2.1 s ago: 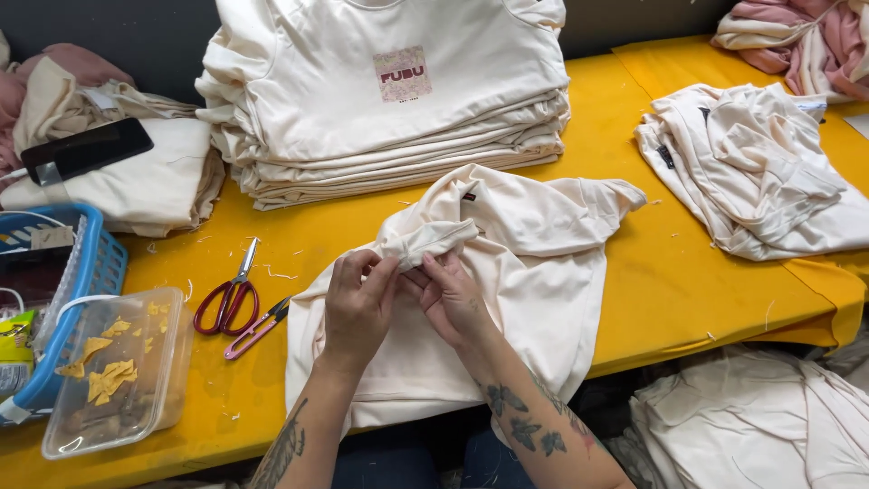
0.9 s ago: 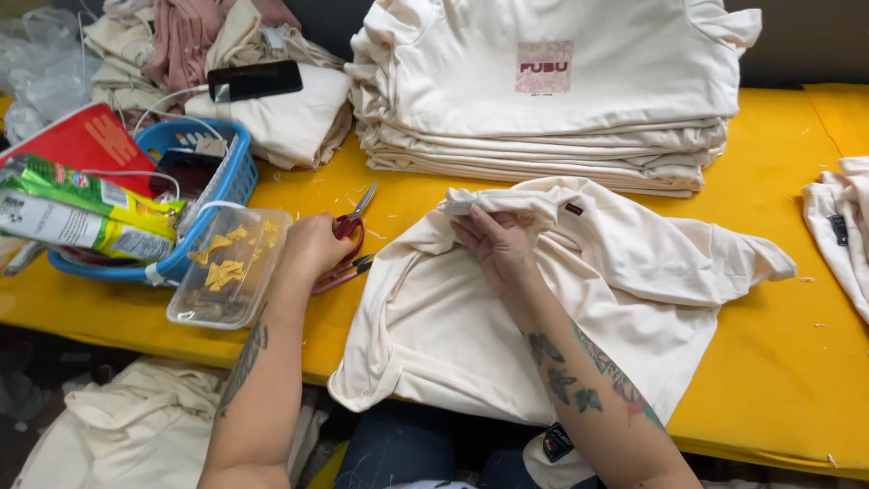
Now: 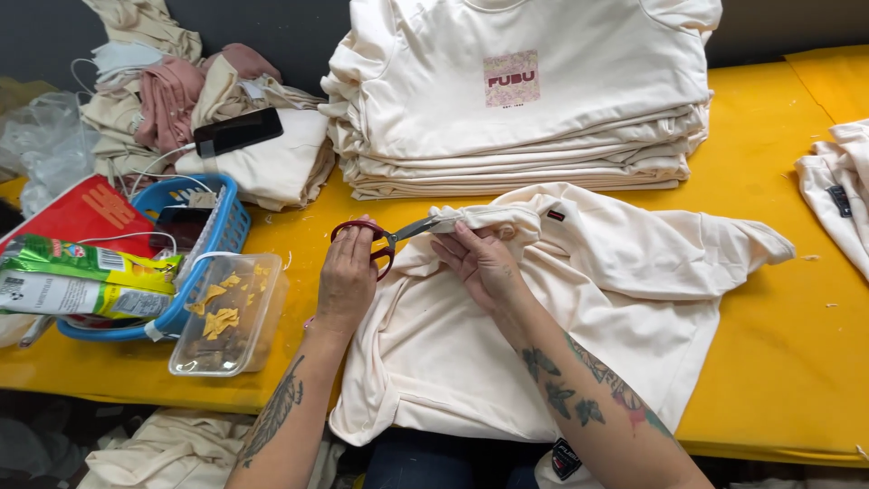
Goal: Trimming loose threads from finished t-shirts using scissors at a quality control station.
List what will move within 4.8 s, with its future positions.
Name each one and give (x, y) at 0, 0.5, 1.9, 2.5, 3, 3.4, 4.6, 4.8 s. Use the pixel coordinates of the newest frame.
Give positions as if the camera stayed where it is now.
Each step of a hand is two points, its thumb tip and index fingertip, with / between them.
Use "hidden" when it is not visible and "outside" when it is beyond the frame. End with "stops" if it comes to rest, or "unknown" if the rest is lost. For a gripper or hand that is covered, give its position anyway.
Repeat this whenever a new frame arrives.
cream FUBU t-shirt: (550, 310) (547, 309) (547, 310) (533, 311) (518, 318) stops
red-handled scissors: (386, 238) (386, 239) (336, 244) (314, 257) stops
left hand: (368, 258)/(374, 225) (367, 259)/(371, 225) (339, 261)/(317, 246) (396, 231)/(414, 239) (368, 234)/(393, 230) (370, 243)/(399, 235) (404, 357)/(409, 303) (382, 328)/(378, 309)
right hand: (457, 225)/(454, 219) (459, 224)/(455, 218) (458, 226)/(452, 224) (395, 318)/(394, 320) (486, 285)/(472, 289) (503, 289)/(486, 300) (554, 266)/(544, 250) (521, 290)/(499, 284)

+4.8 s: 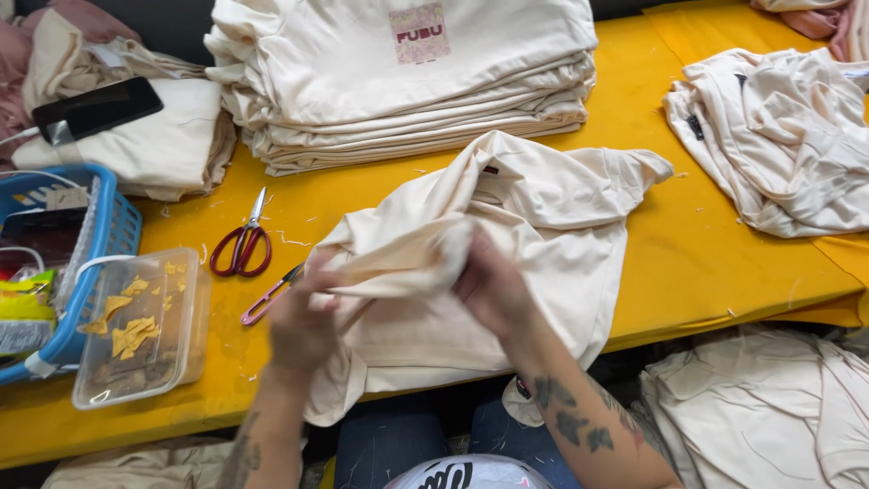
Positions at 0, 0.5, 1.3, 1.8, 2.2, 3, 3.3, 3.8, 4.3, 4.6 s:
cream FUBU t-shirt: (475, 265) (421, 293) (432, 270) (440, 284) (425, 280) (428, 294) (430, 297) (434, 295) (429, 294) (422, 292)
left hand: (346, 295)/(337, 277) (22, 262)/(57, 194) (484, 198)/(461, 203) (466, 244)/(444, 220) (501, 318)/(494, 277) (450, 229)/(450, 244) (339, 172)/(392, 208) (239, 174)/(306, 199) (301, 212)/(337, 200) (274, 249)/(266, 238)
right hand: (473, 235)/(453, 232) (566, 221)/(563, 228) (535, 206)/(543, 221) (544, 231)/(538, 238) (565, 203)/(555, 184) (522, 273)/(501, 276) (535, 274)/(522, 281) (541, 246)/(532, 262) (453, 267)/(439, 241) (453, 266)/(440, 255)

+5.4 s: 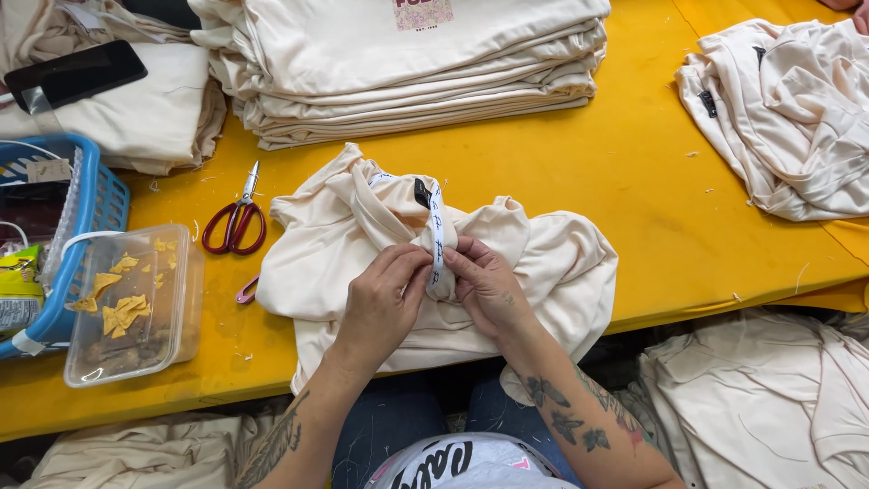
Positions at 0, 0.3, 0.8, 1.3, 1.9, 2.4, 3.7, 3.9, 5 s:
pink thread snips: (247, 291) (247, 291) (247, 291) (247, 291) (247, 291) hidden (433, 273) stops
left hand: (428, 265)/(431, 262) (429, 263)/(432, 261) (430, 262)/(435, 260) (428, 263)/(433, 263) (414, 257)/(414, 241) (269, 295)/(267, 275) (444, 289)/(429, 264) (442, 286)/(432, 265) (441, 284)/(434, 257)

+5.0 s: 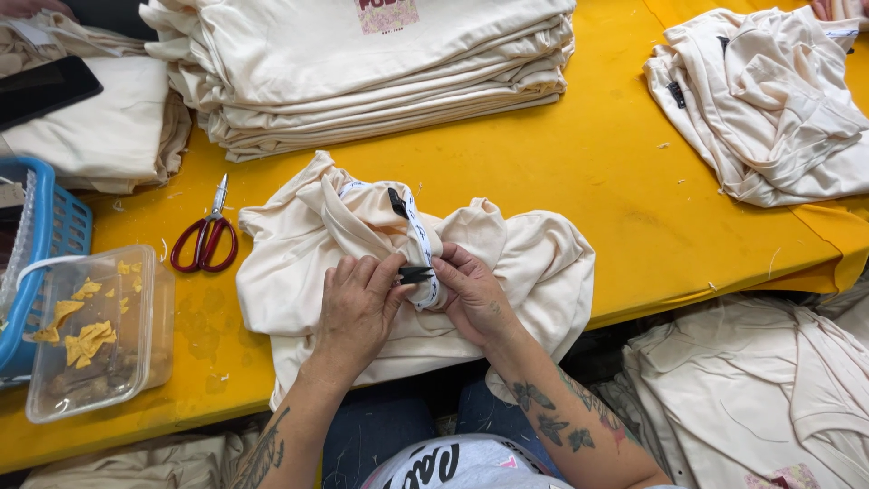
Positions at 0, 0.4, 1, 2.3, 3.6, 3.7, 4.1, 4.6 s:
cream FUBU t-shirt: (411, 268) (415, 272) (417, 268) (467, 29) (453, 275) stops
pink thread snips: (407, 276) (253, 232) (183, 266) stops
left hand: (414, 287)/(407, 259) (260, 250)/(240, 229) (259, 240)/(264, 241) (25, 49)/(31, 19) (289, 220)/(269, 210) (283, 213)/(277, 206) (262, 186)/(277, 163) (323, 174)/(331, 166)
right hand: (433, 259)/(428, 252) (440, 252)/(436, 244) (561, 235)/(581, 238) outside (608, 171)/(621, 143) (612, 170)/(616, 151) (625, 163)/(634, 160) (629, 162)/(631, 160)

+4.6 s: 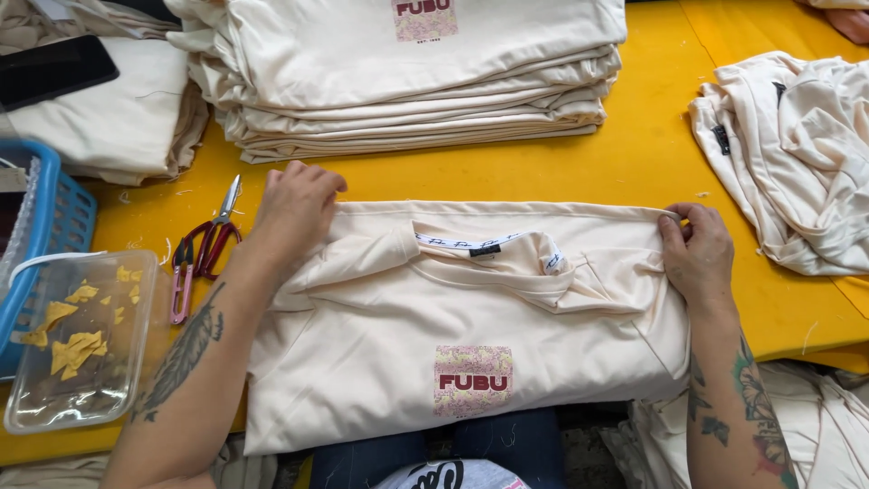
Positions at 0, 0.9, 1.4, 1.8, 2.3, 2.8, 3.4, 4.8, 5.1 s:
cream FUBU t-shirt: (468, 319) (468, 309) (461, 324) (459, 324) (468, 323) (463, 322) (459, 320) (483, 305) (483, 305)
left hand: (339, 199)/(349, 190) (300, 216)/(297, 207) (362, 214)/(364, 200) (363, 251)/(365, 248) (363, 273)/(346, 252) (343, 274)/(329, 250) (342, 276)/(328, 246) (291, 255)/(275, 235) (221, 371)/(181, 357)
right hand: (666, 219)/(668, 215) (664, 216)/(669, 215) (663, 222)/(667, 214) (673, 227)/(665, 232) (478, 293)/(485, 237) (493, 304)/(500, 249) (500, 302)/(510, 252) (543, 290)/(545, 263) (697, 366)/(753, 367)

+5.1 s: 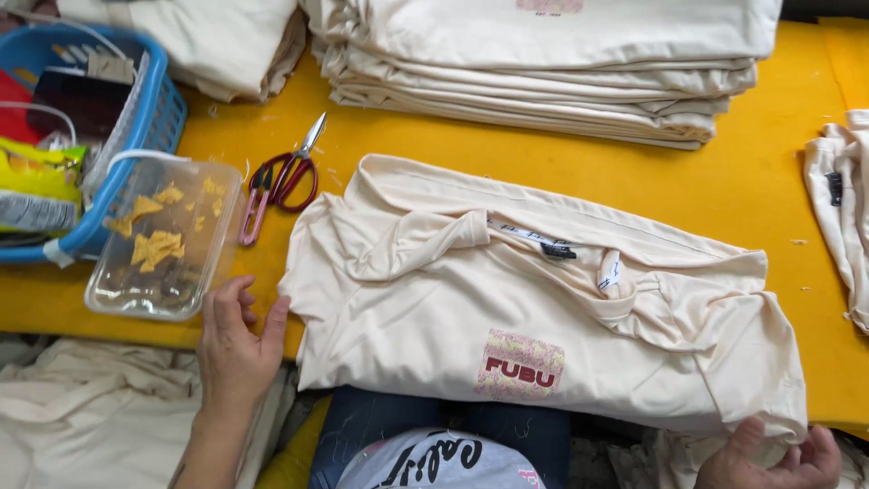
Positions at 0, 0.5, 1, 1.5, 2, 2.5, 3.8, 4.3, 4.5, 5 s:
cream FUBU t-shirt: (536, 302) (537, 309) (530, 313) (535, 306) (551, 321) (546, 321) (543, 336) stops
left hand: (283, 306)/(249, 283) (294, 280)/(289, 266) (416, 399)/(419, 369) (410, 339)/(392, 337) (256, 308)/(304, 327) (298, 388)/(342, 336) (315, 358)/(363, 311) (340, 370)/(395, 341) (347, 369)/(397, 340) (377, 386)/(378, 356)
right hand: (755, 416)/(820, 432) (397, 275)/(391, 231) (445, 216)/(438, 191) (458, 265)/(449, 257) (477, 262)/(448, 261) (529, 246)/(505, 298) (408, 364)/(432, 316) (417, 347)/(418, 325) (401, 359)/(410, 329) (795, 426)/(816, 420)

